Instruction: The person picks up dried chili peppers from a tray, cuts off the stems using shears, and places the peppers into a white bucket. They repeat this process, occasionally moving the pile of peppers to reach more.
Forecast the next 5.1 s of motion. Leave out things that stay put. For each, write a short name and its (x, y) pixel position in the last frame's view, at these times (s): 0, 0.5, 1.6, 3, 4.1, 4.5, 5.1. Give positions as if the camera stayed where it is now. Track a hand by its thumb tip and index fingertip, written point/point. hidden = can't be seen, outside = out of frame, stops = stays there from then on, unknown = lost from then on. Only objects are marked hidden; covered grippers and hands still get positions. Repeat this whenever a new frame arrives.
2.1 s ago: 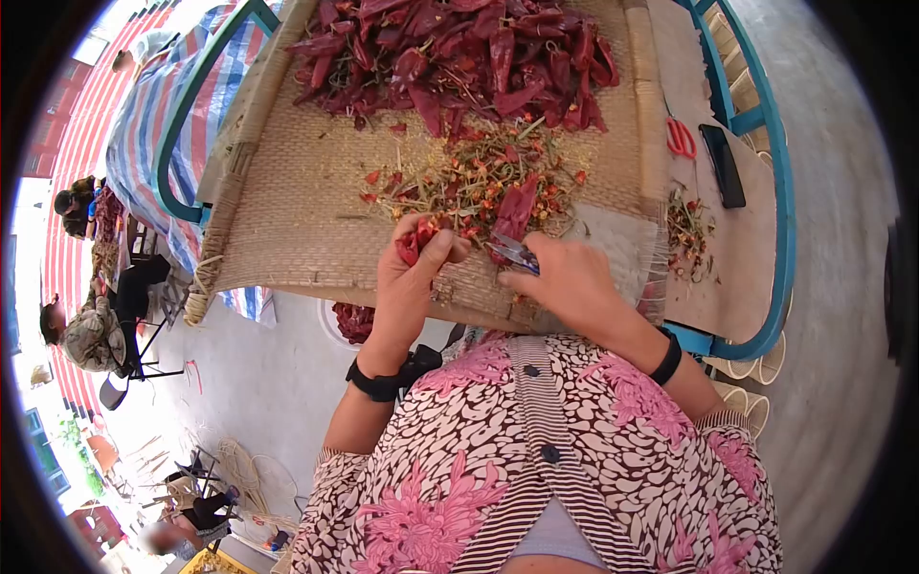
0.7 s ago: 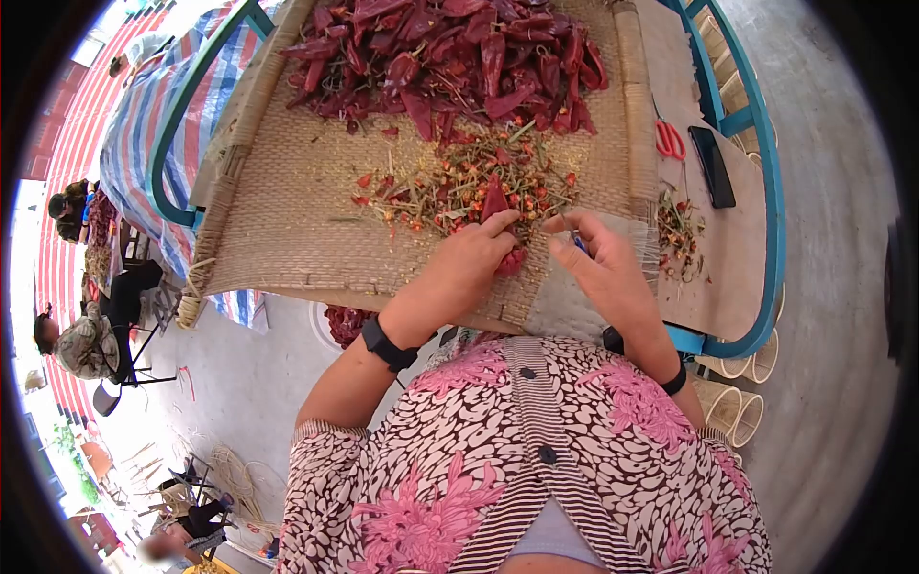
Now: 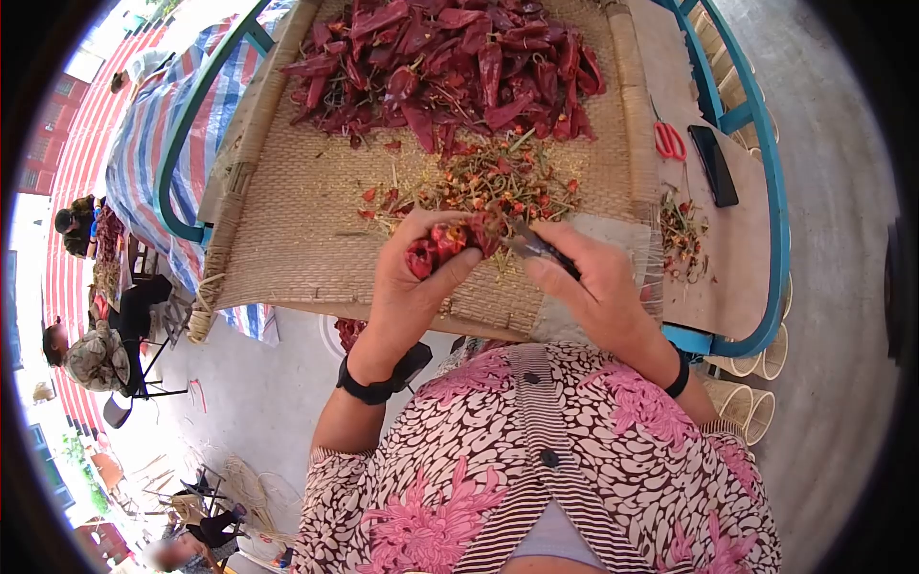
small blue-handled shears: (543, 248) (521, 255) (512, 262) (504, 288) (523, 298) (576, 245) (556, 254)
bunch of dried red chili peppers: (435, 250) (433, 252) (437, 258) (431, 278) (440, 279) (439, 288) (281, 350)
broad dried red chili pepper: (482, 234) (481, 250) (489, 260) (483, 282) (487, 309) (482, 327) (291, 339)
left hand: (475, 254)/(466, 220) (476, 254)/(471, 236) (477, 263)/(477, 244) (475, 289)/(470, 270) (485, 291)/(484, 280) (472, 301)/(472, 294) (297, 340)/(289, 331)
right hand: (532, 268)/(534, 234) (519, 277)/(526, 235) (524, 265)/(506, 274) (520, 286)/(497, 296) (529, 280)/(511, 311) (594, 223)/(553, 250) (564, 235)/(545, 252)

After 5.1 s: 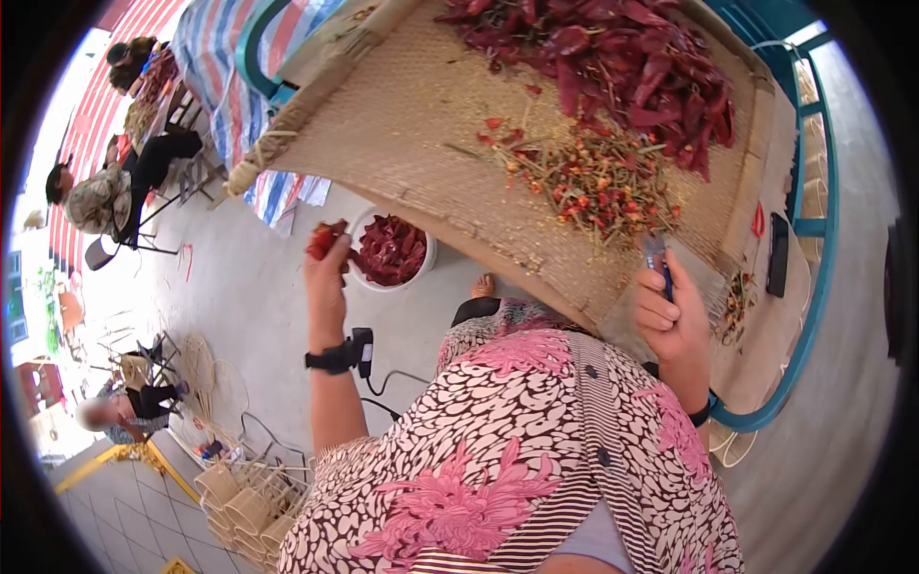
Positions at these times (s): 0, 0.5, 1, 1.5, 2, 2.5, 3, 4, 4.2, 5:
small blue-handled shears: (659, 265) (655, 263) (660, 269) (671, 274) (659, 277) (658, 250) (664, 254) (660, 238) (653, 231) (676, 232)
bunch of dried red chili peppers: (322, 241) (373, 236) hidden hidden hidden hidden hidden hidden hidden hidden
small dark red chili pepper: hidden hidden hidden (555, 38) (568, 86) (587, 183) (620, 212) (622, 210) (629, 212) (634, 223)
left hand: (345, 237)/(338, 225) (385, 249)/(371, 232) (545, 217)/(560, 162) (548, 85)/(545, 84) (552, 110)/(554, 92) (601, 167)/(596, 161) (627, 222)/(629, 209) (628, 219)/(631, 203) (634, 220)/(636, 206) (651, 264)/(656, 254)
right hand: (670, 252)/(652, 259) (667, 251)/(645, 247) (676, 245)/(643, 243) (685, 252)/(665, 263) (680, 250)/(646, 248) (652, 264)/(651, 232) (658, 269)/(664, 228) (663, 257)/(659, 222) (666, 255)/(650, 228) (674, 247)/(676, 225)

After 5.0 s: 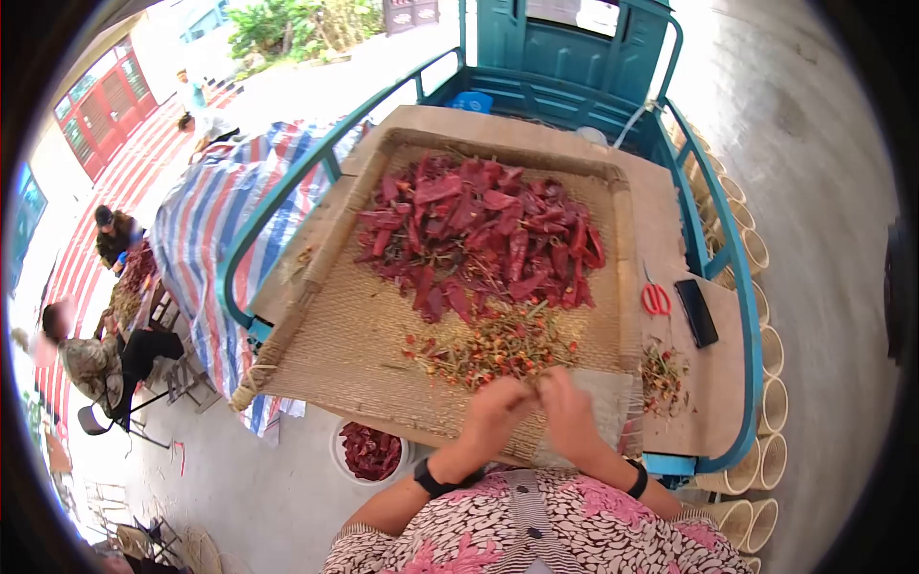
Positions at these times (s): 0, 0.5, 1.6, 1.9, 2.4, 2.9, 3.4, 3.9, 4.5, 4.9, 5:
small blue-handled shears: (539, 374) (552, 369) (567, 395) (574, 391) (530, 381) (534, 382) (553, 393) (549, 384) (550, 378) (531, 385) (532, 386)
small dark red chili pepper: (508, 382) (515, 385) hidden hidden hidden (467, 393) hidden hidden hidden hidden hidden
bright red dried chili pepper: hidden hidden hidden hidden (451, 311) (482, 356) (494, 377) (495, 397) (499, 399) (489, 410) (486, 416)
left hand: (532, 403)/(532, 395) (523, 394)/(526, 380) (419, 248)/(398, 247) (423, 249)/(408, 244) (457, 318)/(456, 311) (481, 355)/(488, 358) (499, 380)/(502, 365) (504, 402)/(502, 386) (497, 398)/(502, 391) (494, 413)/(490, 407) (488, 415)/(486, 411)
right hand: (539, 385)/(540, 369) (532, 378)/(533, 374) (559, 387)/(559, 391) (565, 386)/(560, 387) (530, 392)/(527, 384) (525, 394)/(531, 372) (523, 395)/(530, 384) (529, 398)/(528, 382) (524, 394)/(530, 374) (516, 398)/(516, 388) (518, 397)/(513, 392)

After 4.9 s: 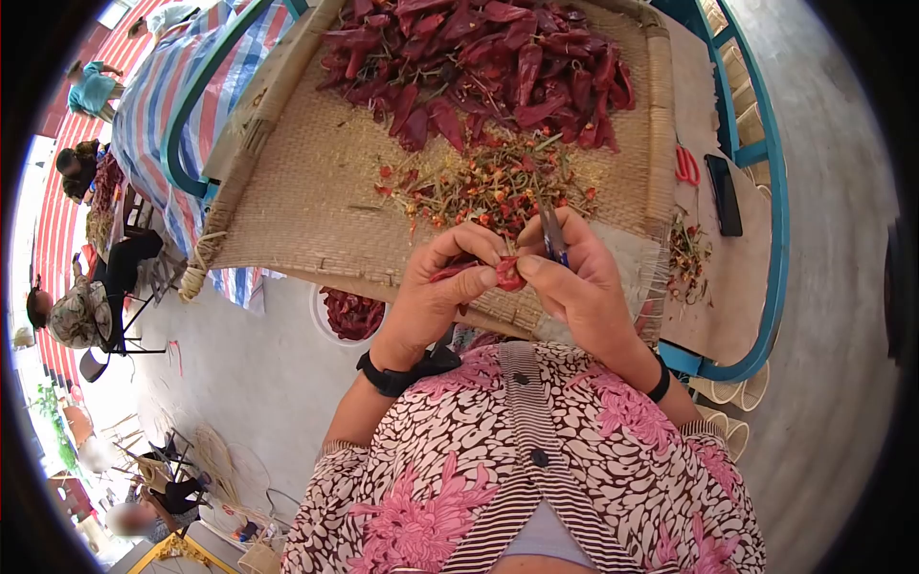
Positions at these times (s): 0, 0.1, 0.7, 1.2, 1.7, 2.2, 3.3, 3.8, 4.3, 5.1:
small blue-handled shears: (554, 238) (556, 240) (507, 283) (528, 279) (529, 286) (528, 282) (488, 243) (507, 253) (536, 277) (538, 285)
bright red dried chili pepper: (491, 271) (487, 279) (435, 274) (306, 316) hidden hidden hidden hidden hidden hidden
dark red dried chili pepper: hidden hidden hidden hidden hidden hidden (433, 209) (456, 241) (489, 260) (510, 269)
left hand: (499, 276)/(492, 266) (489, 278)/(486, 270) (443, 275)/(434, 264) (300, 309)/(301, 302) (299, 307)/(286, 302) (397, 153)/(382, 148) (444, 237)/(434, 208) (470, 265)/(454, 243) (492, 271)/(489, 250) (508, 274)/(509, 265)
right hand: (533, 256)/(532, 241) (536, 255)/(527, 246) (507, 303)/(508, 261) (511, 291)/(522, 262) (511, 299)/(521, 265) (511, 299)/(519, 261) (482, 258)/(498, 224) (513, 274)/(518, 236) (545, 297)/(546, 260) (555, 283)/(537, 291)

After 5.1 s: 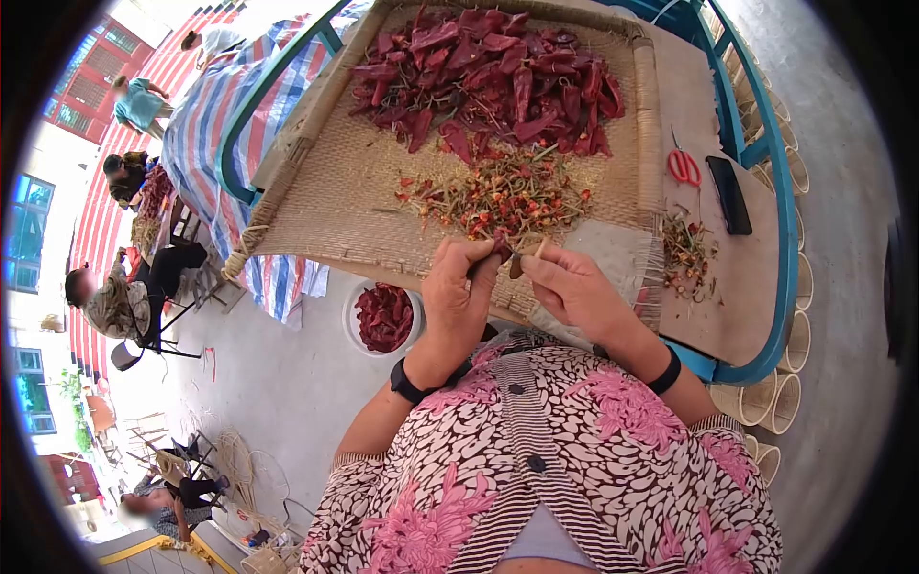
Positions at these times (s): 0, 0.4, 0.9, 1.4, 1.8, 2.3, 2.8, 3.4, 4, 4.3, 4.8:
small blue-handled shears: (517, 265) (506, 246) (504, 235) (541, 230) (531, 236) (555, 231) (527, 219) (503, 223) (500, 225) (489, 227) (531, 204)
dark red dried chili pepper: (492, 253) (486, 231) (484, 238) (452, 228) (382, 118) (404, 139) (427, 161) (433, 216) (444, 226) (448, 226) (426, 231)
slender dried red chili pepper: (419, 129) (419, 129) (419, 129) (419, 129) (419, 129) (428, 142) (439, 160) (449, 221) (459, 221) (466, 215) (441, 225)
left hand: (492, 258)/(490, 249) (484, 236)/(483, 228) (477, 237)/(475, 232) (453, 231)/(454, 200) (396, 134)/(388, 124) (430, 128)/(424, 121) (449, 177)/(438, 163) (467, 224)/(459, 210) (464, 221)/(463, 210) (472, 225)/(469, 208) (454, 236)/(451, 221)
right hand: (531, 262)/(518, 272) (521, 243)/(503, 252) (512, 244)/(506, 237) (550, 204)/(524, 220) (533, 217)/(505, 225) (550, 231)/(531, 231) (529, 217)/(518, 221) (497, 235)/(504, 207) (498, 236)/(503, 209) (507, 223)/(489, 240) (546, 190)/(507, 196)

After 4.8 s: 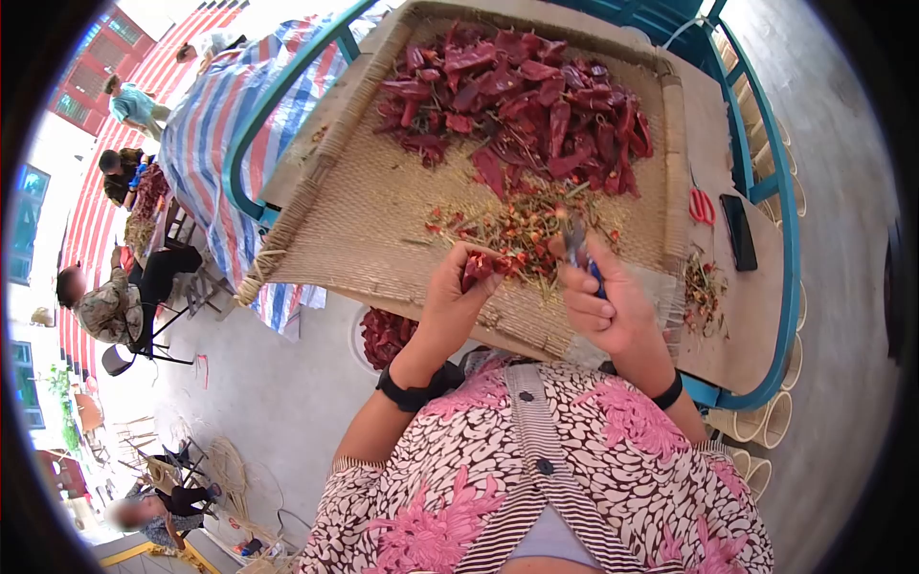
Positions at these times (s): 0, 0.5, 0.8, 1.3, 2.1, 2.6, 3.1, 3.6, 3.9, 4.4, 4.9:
small blue-handled shears: (580, 251) (572, 272) (575, 271) (582, 275) (562, 254) (556, 267) (541, 271) (556, 288) (594, 245) (571, 277) (588, 286)
dark red dried chili pepper: (472, 270) (453, 230) (442, 208) (425, 175) (488, 255) (486, 264) (506, 288) (502, 280) (491, 295) (417, 153) (429, 146)
long-stemmed dried red chili pepper: hidden hidden hidden (460, 163) (519, 242) (511, 251) (522, 265) (519, 270) hidden hidden hidden
pointed dried red chili pepper: hidden hidden hidden hidden (414, 165) (414, 165) (414, 165) (414, 165) (414, 165) (430, 157) (443, 152)
left hand: (501, 277)/(498, 261) (398, 144)/(399, 134) (414, 126)/(413, 121) (456, 189)/(446, 173) (531, 259)/(527, 234) (519, 268)/(518, 247) (508, 276)/(519, 256) (508, 276)/(518, 263) (487, 286)/(492, 278) (412, 174)/(401, 161) (433, 158)/(421, 141)
right hand: (593, 239)/(558, 243) (576, 248)/(550, 260) (581, 249)/(557, 262) (587, 249)/(563, 269) (555, 268)/(555, 235) (556, 279)/(554, 250) (561, 271)/(543, 284) (562, 272)/(545, 281) (596, 255)/(578, 255) (579, 260)/(553, 270) (583, 268)/(555, 275)

